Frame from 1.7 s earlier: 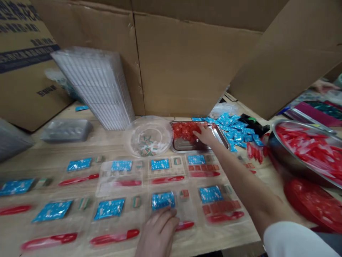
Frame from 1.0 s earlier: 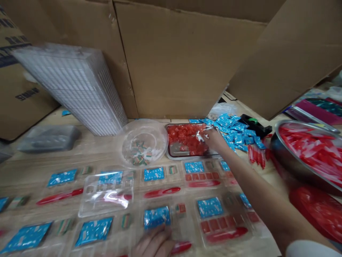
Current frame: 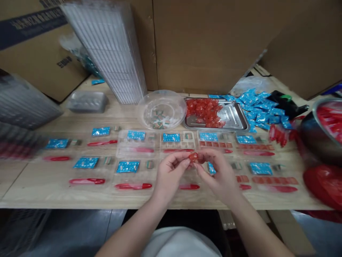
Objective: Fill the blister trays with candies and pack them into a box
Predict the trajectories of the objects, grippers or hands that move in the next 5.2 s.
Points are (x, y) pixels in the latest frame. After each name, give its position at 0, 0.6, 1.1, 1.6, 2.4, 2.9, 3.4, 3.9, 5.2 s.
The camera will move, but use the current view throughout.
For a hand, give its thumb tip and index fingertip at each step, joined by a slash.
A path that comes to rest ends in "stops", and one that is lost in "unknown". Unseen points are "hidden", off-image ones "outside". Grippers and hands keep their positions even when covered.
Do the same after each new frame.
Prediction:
red square candy: (193, 157) (190, 169) (183, 178) (183, 178) (182, 177) (187, 161) stops
red square candy: hidden hidden hidden hidden hidden hidden (225, 118) (181, 159) hidden
left hand: (192, 158)/(192, 153) (183, 171)/(183, 160) (181, 174)/(188, 169) (188, 191)/(186, 186) (183, 177)/(184, 179) (177, 185)/(182, 183) stops
right hand: (197, 164)/(197, 155) (195, 169)/(193, 168) (191, 182)/(187, 181) (186, 201)/(179, 191) (187, 183)/(184, 176) (190, 162)/(192, 161) (221, 122)/(221, 121) (182, 161)/(179, 160) (184, 165)/(168, 158)

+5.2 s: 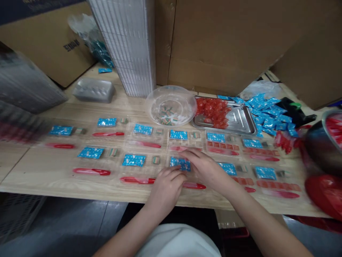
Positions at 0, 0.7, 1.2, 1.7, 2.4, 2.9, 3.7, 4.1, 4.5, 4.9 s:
red square candy: hidden hidden hidden (226, 123) (181, 154) (182, 155) (182, 155) (182, 155) hidden hidden
red square candy: hidden hidden hidden hidden hidden (205, 120) (187, 164) (184, 177) (173, 154) (174, 153)
left hand: (183, 181)/(190, 181) (184, 181)/(190, 181) (184, 181)/(190, 181) (185, 181)/(191, 180) (184, 180)/(190, 180) (185, 180)/(191, 180) (183, 166)/(184, 161) (183, 175)/(179, 169) (176, 181)/(182, 178) (177, 182)/(182, 179)
right hand: (192, 164)/(177, 155) (190, 160)/(187, 148) (199, 150)/(196, 150) (222, 126)/(220, 123) (182, 155)/(181, 158) (209, 120)/(207, 117) (189, 168)/(185, 164) (189, 182)/(182, 173) (175, 155)/(170, 154) (175, 156)/(172, 156)

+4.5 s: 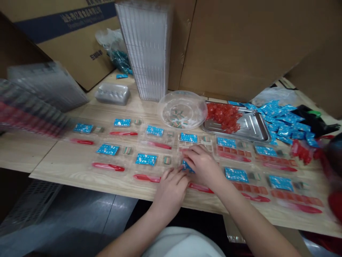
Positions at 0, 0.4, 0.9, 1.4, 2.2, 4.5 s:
clear plastic candy insert tray: (193, 168) (193, 168) (196, 164) (200, 172) (196, 178) (202, 179)
red square candy: hidden hidden hidden (211, 175) (207, 181) (210, 181)
red square candy: (183, 155) (184, 155) (188, 154) (222, 175) (215, 183) (219, 182)
left hand: (186, 182)/(192, 180) (187, 183)/(192, 181) (189, 177)/(193, 178) (186, 154)/(186, 153) (187, 192)/(199, 184) (194, 156)/(188, 156)
right hand: (186, 156)/(181, 155) (185, 157)/(182, 157) (212, 157)/(202, 145) (231, 187)/(221, 172) (219, 191)/(212, 178) unknown

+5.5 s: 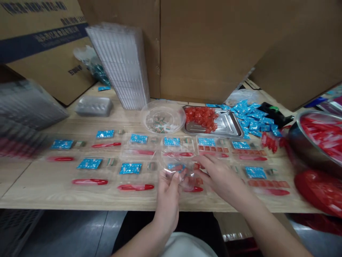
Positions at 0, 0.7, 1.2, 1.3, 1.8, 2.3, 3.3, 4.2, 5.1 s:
red square candy: hidden hidden hidden (209, 128) (188, 161) (185, 170) (189, 171) (190, 162) (190, 162)
red square candy: hidden hidden hidden hidden hidden hidden hidden (214, 128) (185, 162)
left hand: (179, 171)/(173, 174) (170, 177)/(157, 168) (180, 194)/(190, 183) (179, 191)/(189, 181) (187, 165)/(187, 159) (186, 166)/(181, 163) (188, 170)/(189, 172) (179, 187)/(186, 186) (180, 187)/(185, 186)
right hand: (197, 169)/(193, 164) (200, 159)/(196, 158) (207, 129)/(206, 128) (207, 129)/(207, 128) (192, 160)/(190, 161) (191, 172)/(186, 166) (194, 174)/(191, 167) (209, 132)/(208, 131) (206, 136)/(204, 135)

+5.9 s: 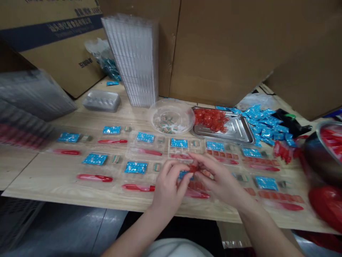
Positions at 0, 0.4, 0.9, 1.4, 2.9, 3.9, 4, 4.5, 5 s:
clear plastic candy insert tray: (188, 176) (188, 176) (188, 176) (188, 176) (188, 176) (191, 175) (197, 182) (188, 152) (186, 151)
red square candy: (211, 172) (211, 172) (211, 172) (211, 172) hidden (207, 173) (212, 182) (204, 153) (200, 156)
red square candy: (203, 169) (203, 169) (203, 169) (203, 169) hidden (199, 172) (203, 181) (197, 152) (193, 156)
red square candy: (194, 166) (194, 166) (194, 166) (194, 166) hidden (190, 170) (194, 178) (190, 152) (187, 156)
red square candy: (193, 168) (194, 168) (186, 163) (186, 163) (186, 163) (182, 167) (182, 164) (182, 152) (181, 151)
red square candy: hidden hidden hidden (225, 128) (193, 174) (174, 165) hidden hidden hidden
left hand: (188, 174)/(189, 170) (184, 190)/(188, 183) (184, 195)/(189, 192) (186, 196)/(192, 192) (193, 180)/(190, 180) (182, 186)/(189, 187) (184, 187)/(192, 188) (177, 162)/(180, 153) (173, 162)/(182, 153)
right hand: (198, 170)/(188, 154) (197, 174)/(191, 168) (189, 165)/(182, 162) (225, 128)/(226, 125) (199, 183)/(193, 173) (229, 181)/(218, 162) (227, 191)/(218, 171) (206, 148)/(203, 148) (202, 151)/(203, 143)

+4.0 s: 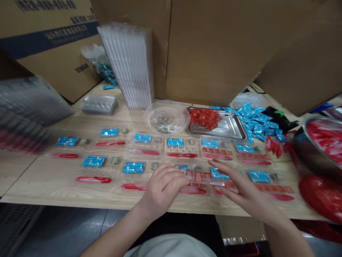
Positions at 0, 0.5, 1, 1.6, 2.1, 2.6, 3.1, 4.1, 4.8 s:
clear plastic candy insert tray: (192, 178) (184, 150) (182, 150) (183, 147) stops
red square candy: (207, 176) (199, 151) (196, 154) (195, 150) stops
red square candy: (198, 176) (193, 150) (190, 154) (189, 150) stops
red square candy: (190, 174) (186, 151) (183, 154) (182, 149) stops
red square candy: (178, 162) (179, 151) (178, 150) stops
left hand: (180, 182)/(188, 182) (173, 160)/(176, 151) (170, 161)/(178, 152) (157, 153)/(161, 145) (140, 120)/(139, 118) (110, 94)/(110, 91) (97, 122)/(82, 113) (180, 165)/(186, 156) (186, 186)/(193, 180)
right hand: (221, 185)/(212, 166) (201, 146)/(198, 146) (197, 149)/(199, 141) (199, 150)/(198, 144) (191, 151)/(187, 149) (175, 145)/(172, 144) (157, 138)/(160, 141) (204, 123)/(203, 114) (207, 119)/(203, 116)

